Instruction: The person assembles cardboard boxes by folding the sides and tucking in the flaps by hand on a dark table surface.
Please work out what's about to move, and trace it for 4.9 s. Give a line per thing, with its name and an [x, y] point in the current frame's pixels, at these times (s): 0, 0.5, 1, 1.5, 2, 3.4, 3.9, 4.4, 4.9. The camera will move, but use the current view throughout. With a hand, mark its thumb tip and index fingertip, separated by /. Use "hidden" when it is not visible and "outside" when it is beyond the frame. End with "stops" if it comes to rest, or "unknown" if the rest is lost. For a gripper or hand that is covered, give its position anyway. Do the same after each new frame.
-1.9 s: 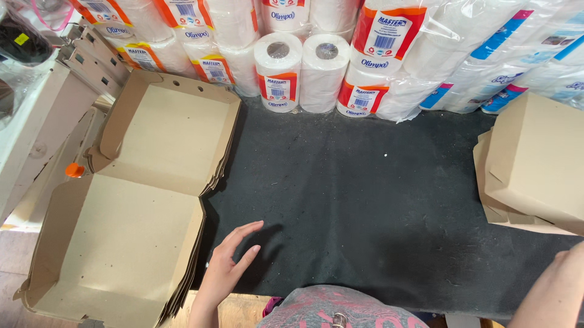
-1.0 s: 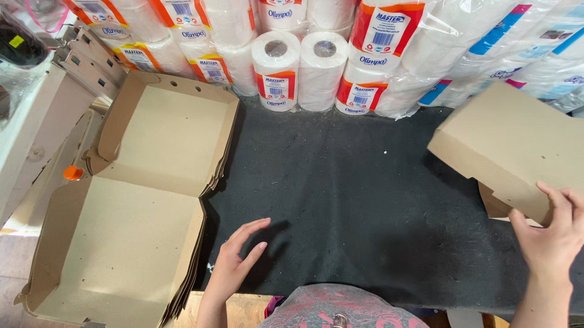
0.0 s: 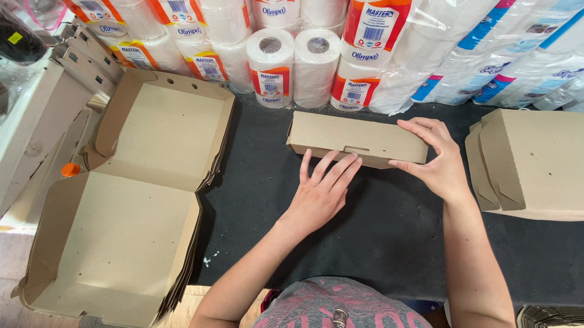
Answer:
brown cardboard clamshell box: [358, 139] [358, 132] [358, 133] [358, 130] [355, 148] [350, 130] stops
left hand: [343, 188]/[361, 162] [349, 170]/[361, 139] [351, 175]/[361, 145] [354, 178]/[351, 183] [367, 200]/[372, 171] [365, 198]/[381, 174] [365, 194]/[381, 171] [364, 190]/[378, 168] [358, 192]/[366, 167]
right hand: [391, 165]/[402, 123] [402, 142]/[404, 104] [403, 122]/[403, 90] [430, 84]/[428, 64] [400, 143]/[402, 135] [403, 176]/[398, 167] [416, 160]/[416, 151] [422, 194]/[451, 192] [393, 202]/[419, 172]

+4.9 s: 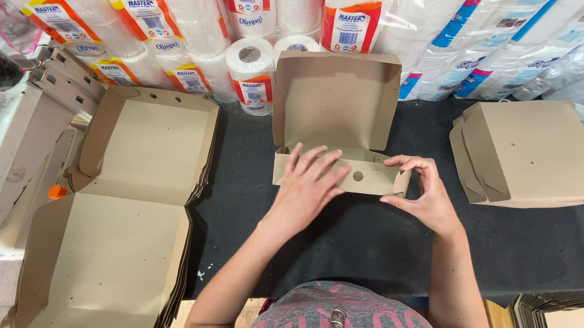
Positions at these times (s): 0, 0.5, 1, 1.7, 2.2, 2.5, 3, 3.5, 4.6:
brown cardboard clamshell box: [335, 130] [335, 132] [335, 130] [334, 132] [337, 142] [352, 152] [404, 137] [352, 155] [352, 149]
left hand: [345, 195]/[351, 169] [297, 160]/[289, 159] [298, 166]/[295, 176] [330, 201]/[336, 152] [341, 221]/[335, 184] [337, 227]/[327, 221] [289, 186]/[303, 183] [331, 204]/[333, 192] [326, 195]/[322, 194]
right hand: [380, 203]/[403, 171] [381, 200]/[402, 171] [381, 200]/[401, 170] [382, 196]/[401, 163] [374, 126]/[392, 112] [414, 127]/[414, 125] [471, 177]/[459, 168] [409, 187]/[397, 177] [338, 206]/[339, 196]

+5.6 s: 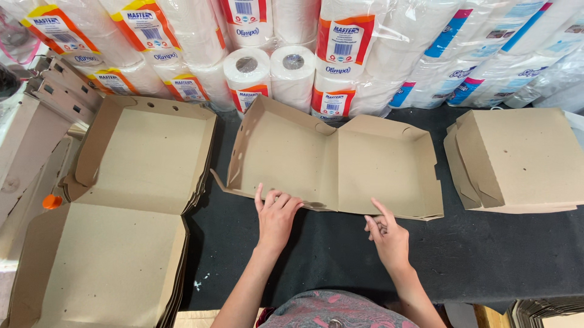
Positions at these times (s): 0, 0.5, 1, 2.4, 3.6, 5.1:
brown cardboard clamshell box: [333, 164] [297, 167] [296, 166] [292, 165] [283, 160] [291, 169]
left hand: [304, 204]/[299, 204] [275, 213]/[277, 211] [317, 226]/[321, 219] [319, 227]/[323, 216] [352, 225]/[362, 203] [371, 223]/[367, 223]
right hand: [370, 220]/[375, 200] [338, 218]/[335, 217] [367, 221]/[375, 208] [380, 220]/[386, 218] [373, 212]/[373, 208] [383, 202]/[397, 192]

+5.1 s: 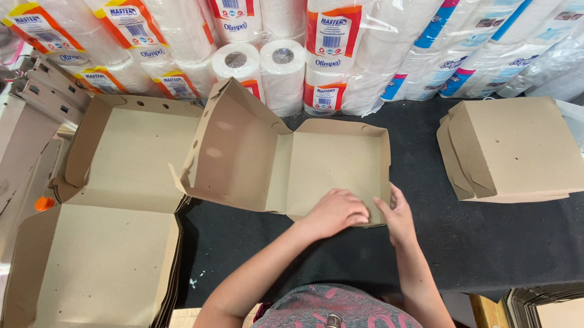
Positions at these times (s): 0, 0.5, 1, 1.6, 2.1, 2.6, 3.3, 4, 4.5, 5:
brown cardboard clamshell box: [285, 164] [288, 168] [308, 135] [262, 134] [273, 147] [274, 147] [281, 154] [322, 158] stops
left hand: [365, 216]/[361, 216] [343, 123]/[333, 125] [266, 56]/[300, 56] [213, 214]/[211, 180] [304, 209]/[303, 200] [286, 198]/[293, 195] [276, 200]/[279, 201] [234, 201]/[239, 199] [231, 196]/[235, 194] [212, 186]/[218, 184]
right hand: [377, 195]/[390, 184] [404, 199]/[403, 177] [457, 192]/[447, 174] [328, 226]/[334, 196] [346, 195]/[343, 194] [346, 195]/[344, 195] [367, 197]/[364, 196] [328, 211]/[320, 207] [307, 195]/[293, 193] [299, 207]/[290, 206]

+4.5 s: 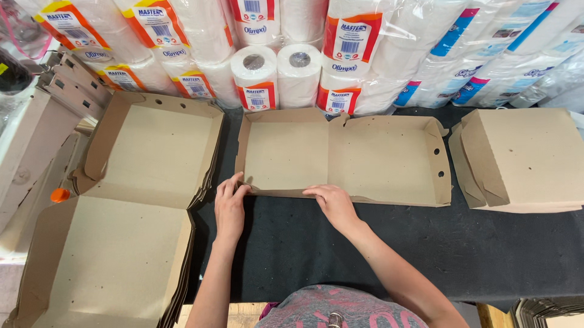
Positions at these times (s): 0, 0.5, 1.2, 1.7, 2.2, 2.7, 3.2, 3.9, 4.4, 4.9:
brown cardboard clamshell box: [333, 158] [332, 160] [327, 165] [314, 180] [315, 182] [272, 190] [206, 201] [122, 215] [138, 197] [138, 197]
left hand: [243, 193]/[247, 192] [225, 183]/[231, 181] [218, 183]/[217, 168] [206, 205]/[203, 188] [211, 208]/[214, 184] [160, 238]/[158, 214] unknown
right hand: [317, 196]/[304, 193] [309, 207]/[301, 206] [363, 181]/[361, 171] [367, 194]/[388, 175] [364, 146]/[383, 124] [386, 165]/[386, 149] [397, 184]/[397, 169] [391, 187]/[390, 175] [470, 188]/[477, 178] outside

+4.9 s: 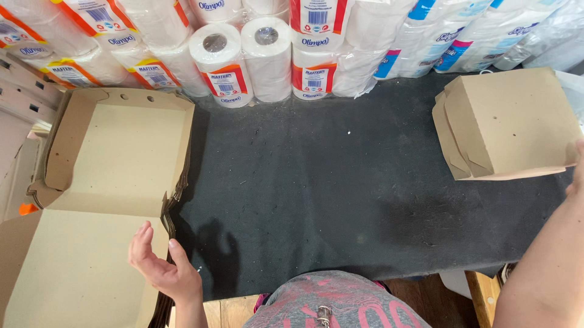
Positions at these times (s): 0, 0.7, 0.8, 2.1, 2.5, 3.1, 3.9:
brown cardboard clamshell box: [509, 123] [460, 117] [458, 113] [325, 142] [292, 141] [291, 124] [286, 130]
left hand: [166, 242]/[148, 234] [181, 239]/[167, 229] [190, 235]/[177, 224] [315, 208]/[318, 186] [307, 178]/[304, 150] [306, 177]/[307, 166] [323, 195]/[324, 169]
right hand: [575, 141]/[575, 145] [442, 182]/[487, 158] [438, 177]/[476, 155] [380, 158]/[403, 125] [356, 151]/[373, 130] [366, 100]/[379, 66] [362, 168]/[361, 159]

